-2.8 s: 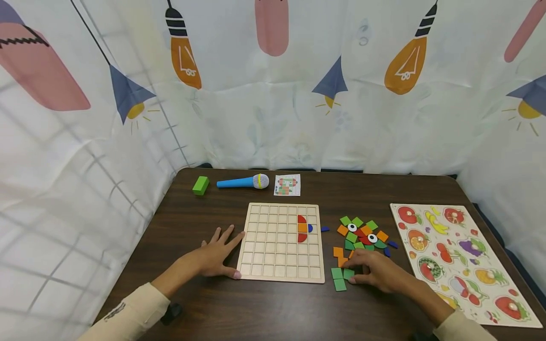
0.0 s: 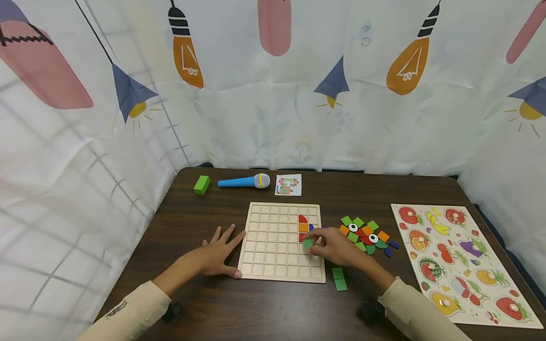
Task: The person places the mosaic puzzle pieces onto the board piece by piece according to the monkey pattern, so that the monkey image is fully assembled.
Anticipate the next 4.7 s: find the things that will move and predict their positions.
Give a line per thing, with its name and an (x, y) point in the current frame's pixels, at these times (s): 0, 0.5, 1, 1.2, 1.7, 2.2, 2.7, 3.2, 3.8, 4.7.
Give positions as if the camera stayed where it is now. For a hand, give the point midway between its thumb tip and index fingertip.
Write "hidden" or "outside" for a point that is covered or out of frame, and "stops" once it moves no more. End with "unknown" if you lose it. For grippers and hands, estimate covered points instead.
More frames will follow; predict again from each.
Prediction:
dark green square tile: (308, 244) (298, 238) (293, 236) stops
right hand: (296, 250) (288, 243) (283, 240) (284, 240) (285, 240) (299, 235) (348, 234) (366, 240) (367, 241) (361, 237)

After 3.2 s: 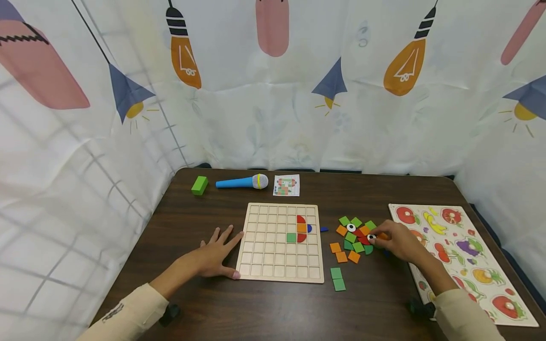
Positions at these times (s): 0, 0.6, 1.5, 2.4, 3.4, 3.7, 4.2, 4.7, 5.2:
round white eye tile: (372, 238) (372, 238) (370, 234) (327, 232) (293, 227) stops
right hand: (364, 240) (365, 241) (359, 237) (317, 236) (281, 229) (281, 230) (281, 230) (282, 230) (287, 224)

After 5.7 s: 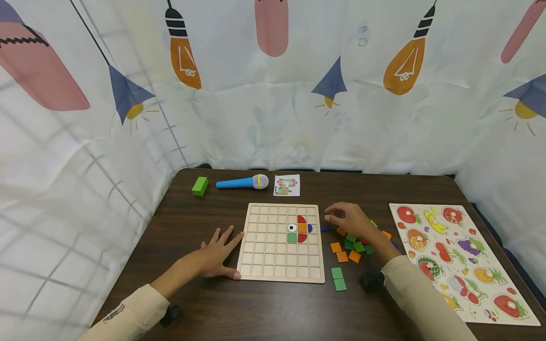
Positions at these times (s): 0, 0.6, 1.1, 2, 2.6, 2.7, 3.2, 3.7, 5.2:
light green square tile: (345, 220) (345, 220) (344, 220) (342, 221) (323, 220) (318, 220) (298, 217) (292, 218) (292, 219)
right hand: (318, 217) (339, 222) (338, 222) (331, 222) (312, 223) (307, 223) (289, 218) (282, 220) (347, 221)

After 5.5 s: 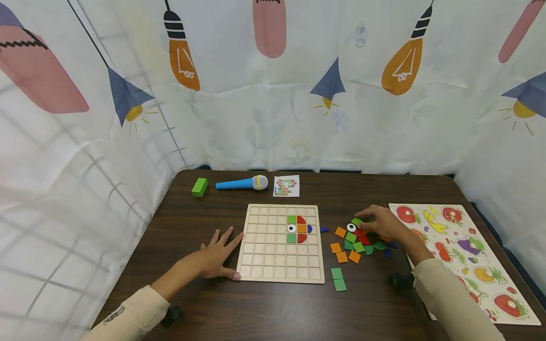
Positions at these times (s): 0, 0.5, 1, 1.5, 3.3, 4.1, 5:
light green square tile: (357, 222) (357, 221) (358, 220) (352, 216) (287, 217) (282, 219) (282, 219)
right hand: (351, 223) (351, 222) (350, 222) (343, 218) (278, 219) (274, 221) (309, 218)

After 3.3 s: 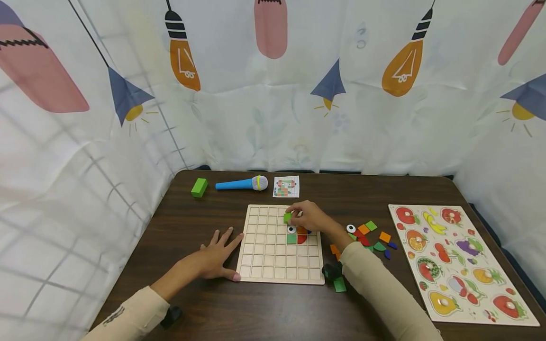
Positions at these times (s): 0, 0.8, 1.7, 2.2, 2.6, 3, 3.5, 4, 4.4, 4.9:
light green square tile: (371, 225) (371, 225) (371, 225) (371, 225) (371, 225) (371, 225) (373, 226) (367, 222) (351, 221) (328, 221)
right hand: (278, 220) (274, 222) (309, 219) (349, 222) (363, 226) (364, 227) (364, 228) (359, 222) (343, 224) (320, 221)

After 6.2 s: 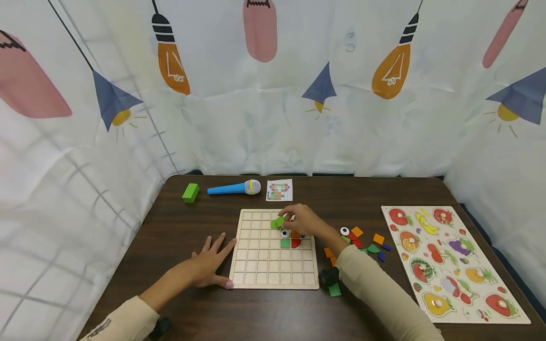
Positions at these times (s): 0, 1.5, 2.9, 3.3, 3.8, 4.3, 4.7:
light green square tile: (279, 222) (266, 224) stops
right hand: (271, 223) (258, 225) (339, 235) (351, 245) stops

